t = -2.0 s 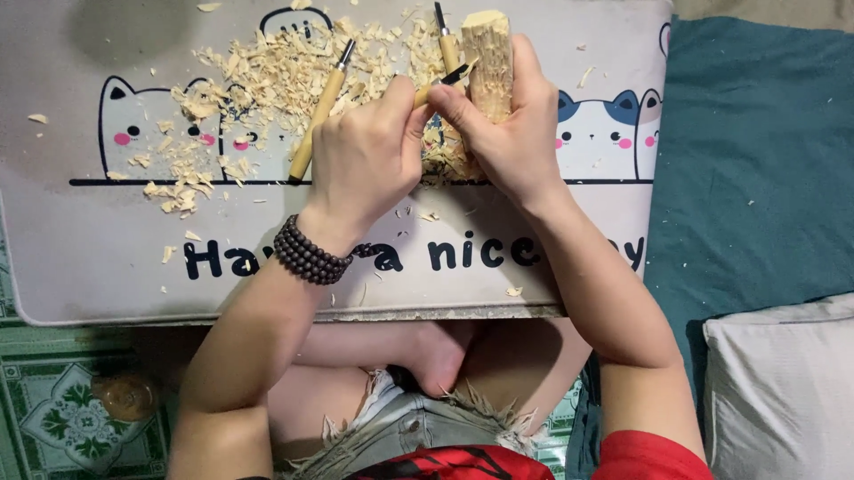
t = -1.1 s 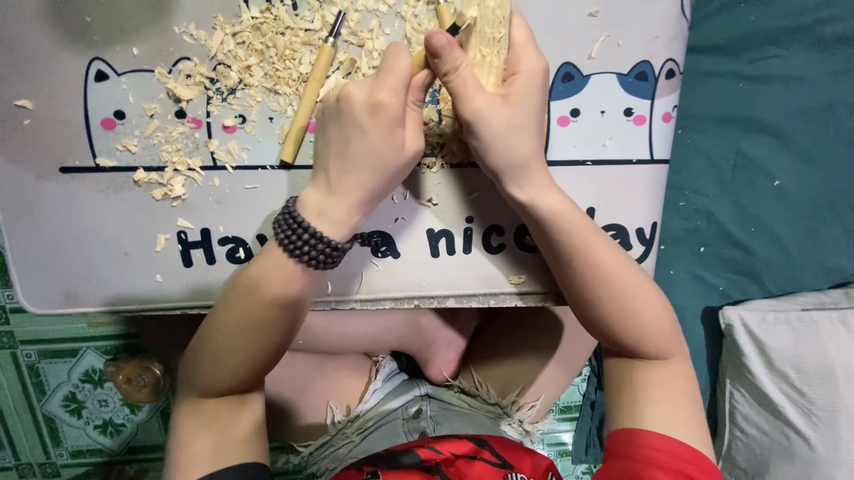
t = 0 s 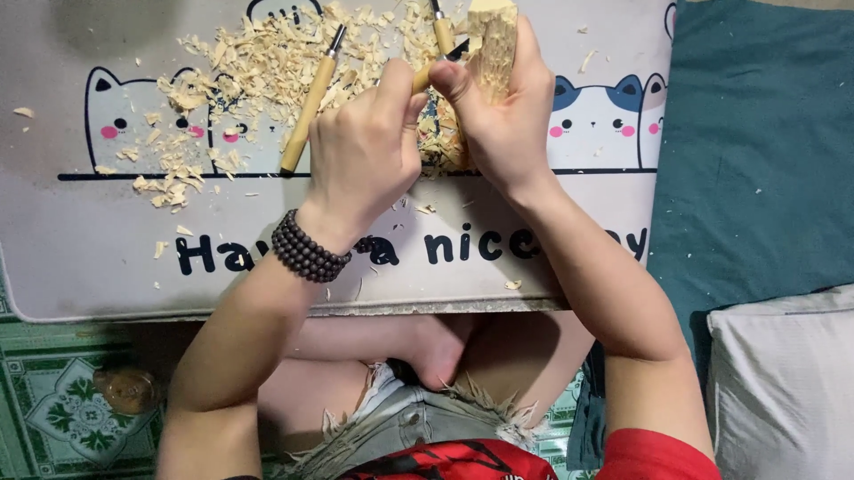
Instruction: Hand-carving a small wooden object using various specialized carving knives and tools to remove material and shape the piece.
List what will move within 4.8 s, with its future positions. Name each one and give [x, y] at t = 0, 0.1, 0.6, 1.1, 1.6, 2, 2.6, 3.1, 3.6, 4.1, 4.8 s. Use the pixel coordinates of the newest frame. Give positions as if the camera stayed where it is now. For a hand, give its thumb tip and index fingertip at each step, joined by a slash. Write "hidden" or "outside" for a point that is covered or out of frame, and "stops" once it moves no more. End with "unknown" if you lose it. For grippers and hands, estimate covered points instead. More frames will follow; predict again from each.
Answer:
small pale wooden block: [491, 61] [494, 60] [490, 61] [488, 59] [488, 75] [484, 61] [477, 55] [456, 72] [432, 93] [442, 100] [430, 154]
wooden-handled skew-blade carving knife: [424, 76] [425, 73] [420, 71] [421, 71] [416, 76] [420, 74] [428, 68] [346, 53] [399, 68] [334, 39] [282, 348]
left hand: [411, 86]/[409, 86] [413, 85]/[407, 85] [413, 86]/[410, 73] [410, 94]/[410, 105] [405, 88]/[402, 89] [407, 90]/[404, 90] [430, 92]/[432, 112] [401, 69]/[378, 11] [394, 81]/[402, 75] [355, 37]/[371, 56] [277, 355]/[277, 351]
right hand: [432, 67]/[461, 46] [434, 64]/[460, 40] [434, 53]/[454, 36] [434, 67]/[458, 25] [430, 89]/[459, 33] [426, 59]/[457, 46] [438, 51]/[445, 30] [442, 75]/[443, 17] [426, 118]/[425, 30] [425, 113]/[426, 82] [483, 53]/[485, 57]

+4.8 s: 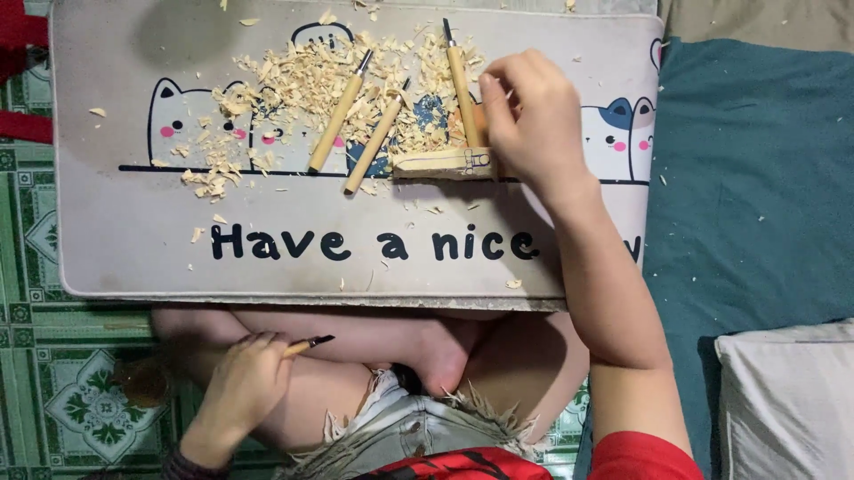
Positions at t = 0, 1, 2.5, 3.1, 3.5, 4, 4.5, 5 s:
small pale wooden block: [442, 164] [441, 162] [492, 80] [488, 74] [484, 83] [483, 84] [486, 78] [486, 77]
wooden-handled skew-blade carving knife: [292, 349] [281, 361] [449, 101] [446, 100] [445, 93] [440, 109] [444, 102] [445, 96]
left hand: [287, 356]/[287, 352] [302, 365]/[307, 373] [439, 107]/[431, 121] [434, 107]/[425, 123] [437, 102]/[428, 114] [432, 113]/[418, 131] [437, 103]/[420, 118] [440, 101]/[429, 111]
right hand: [490, 80]/[491, 83] [440, 189]/[445, 122] [457, 91]/[470, 48] [450, 92]/[467, 51] [452, 81]/[459, 77] [446, 102]/[462, 62] [447, 90]/[466, 75] [452, 78]/[458, 74]

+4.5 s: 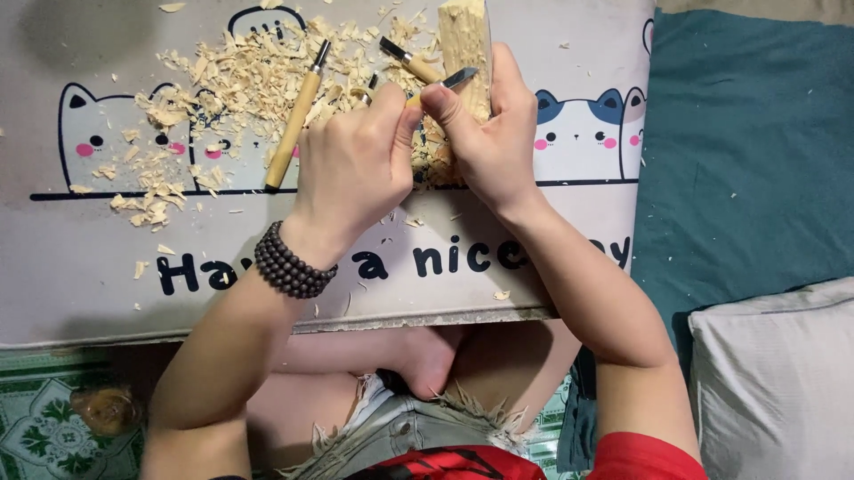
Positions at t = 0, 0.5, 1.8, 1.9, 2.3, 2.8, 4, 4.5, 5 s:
small pale wooden block: [467, 72] [467, 71] [467, 76] [466, 76] [462, 83] [469, 78] [461, 82] [474, 90] [473, 79]
wooden-handled skew-blade carving knife: [419, 100] [419, 93] [416, 90] [418, 85] [419, 92] [418, 93] [411, 81] [417, 98] [420, 95]
left hand: [411, 102]/[392, 119] [414, 99]/[401, 110] [414, 97]/[398, 104] [415, 94]/[399, 99] [410, 99]/[399, 119] [408, 103]/[399, 121] [405, 93]/[394, 104] [404, 108]/[398, 110] [409, 113]/[400, 112]
right hand: [424, 91]/[444, 69] [428, 78]/[434, 68] [429, 71]/[440, 74] [429, 67]/[442, 75] [437, 80]/[443, 54] [445, 85]/[460, 37] [441, 69]/[431, 51] [435, 87]/[441, 59] [431, 76]/[436, 57]

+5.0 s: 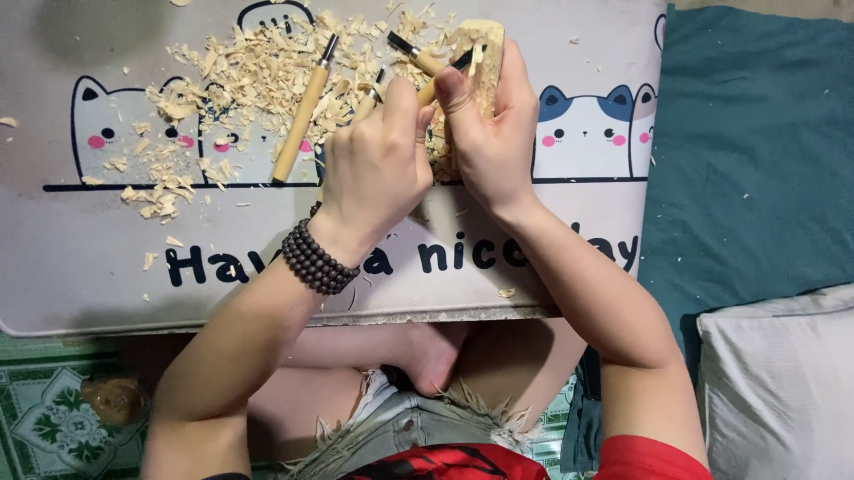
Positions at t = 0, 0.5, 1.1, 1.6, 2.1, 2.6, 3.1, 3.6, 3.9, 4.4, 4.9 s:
small pale wooden block: [480, 77] [487, 71] [469, 96] [480, 90] [480, 92] [485, 91] [478, 87] [473, 76] [475, 93] [428, 104] [450, 102]
wooden-handled skew-blade carving knife: [427, 92] [440, 83] [422, 82] [423, 84] [428, 89] [427, 94] [424, 92] [432, 87] [420, 83] [353, 59] [347, 55]
left hand: [415, 110]/[406, 110] [435, 104]/[429, 106] [415, 104]/[417, 109] [415, 91]/[400, 98] [423, 96]/[407, 101] [418, 101]/[406, 98] [413, 101]/[403, 102] [431, 106]/[429, 128] [409, 100]/[417, 144] [394, 61]/[387, 69] [376, 53]/[391, 69]
right hand: [439, 74]/[444, 55] [458, 66]/[458, 58] [458, 82]/[456, 49] [467, 80]/[459, 29] [451, 77]/[453, 28] [434, 86]/[453, 64] [434, 81]/[449, 68] [447, 72]/[443, 55] [467, 71]/[455, 32] [409, 123]/[414, 59] [450, 107]/[423, 57]

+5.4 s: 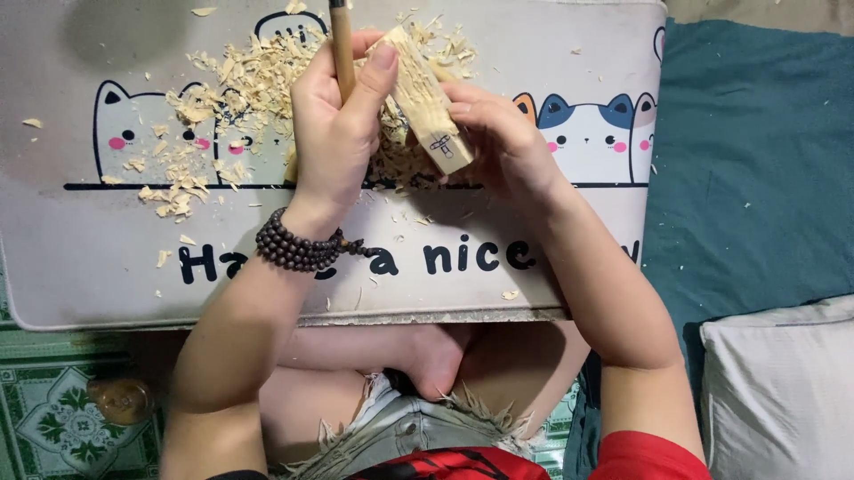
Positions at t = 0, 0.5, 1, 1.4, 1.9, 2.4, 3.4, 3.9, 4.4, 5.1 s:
small pale wooden block: [426, 101] [432, 82] [461, 60] [431, 144] [420, 146] stops
wooden-handled skew-blade carving knife: [343, 51] [367, 59] [351, 51] [341, 14] [313, 4] [366, 29] [282, 50] [295, 52] [305, 53] [313, 50]
wooden-handled carving gouge: [437, 72] [437, 72] [437, 72] [437, 72] [443, 78] [457, 64] [527, 70] [475, 126] [436, 137] [462, 109]
left hand: [384, 58]/[391, 46] [411, 77]/[400, 7] [383, 70]/[382, 23] [349, 42]/[331, 18] [333, 51]/[342, 36] [435, 117]/outside [308, 43]/[311, 3] [318, 52]/[334, 28] [329, 54]/[344, 32] [331, 55]/[349, 36]
right hand: [463, 114]/[421, 89] [466, 109]/[435, 68] [473, 104]/[467, 35] [451, 149]/[442, 126] [474, 100]/[481, 92] [482, 87]/[482, 87] [525, 83]/[531, 57] [468, 122]/[484, 106] [421, 157]/[431, 145] [433, 131]/[443, 121]

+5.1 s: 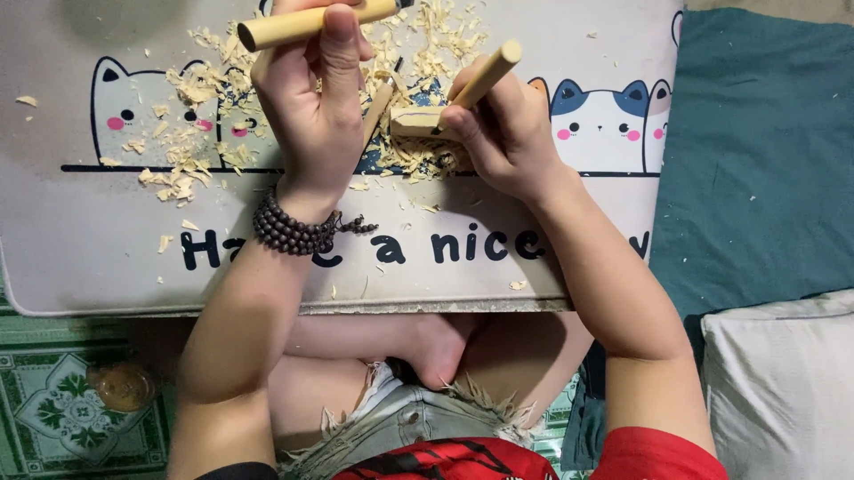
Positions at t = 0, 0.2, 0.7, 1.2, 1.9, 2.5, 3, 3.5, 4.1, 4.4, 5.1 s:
wooden-handled skew-blade carving knife: [320, 20] [329, 25] [337, 26] [344, 32] [341, 27] [343, 29] [384, 45] [391, 50] stops
wooden-handled carving gouge: [478, 87] [467, 88] [464, 80] [476, 83] [482, 112] [518, 118] [528, 63] [490, 89] [477, 89] [479, 81] [480, 79]
left hand: [340, 24]/[358, 6] [354, 27]/[367, 12] [362, 30]/[378, 14] [386, 33]/[387, 16] [374, 26]/[383, 14] [376, 27]/[388, 19] [422, 43]/[424, 53] [425, 48]/[422, 59] [427, 47]/[423, 52] stops
right hand: [442, 112]/[453, 103] [435, 115]/[446, 105] [430, 113]/[443, 104] [444, 111]/[448, 102] [447, 127]/[456, 108] [458, 122]/[486, 111] [470, 103]/[475, 83] [440, 123]/[452, 115] [432, 122]/[443, 107] [433, 115]/[443, 104] [434, 113]/[443, 103]

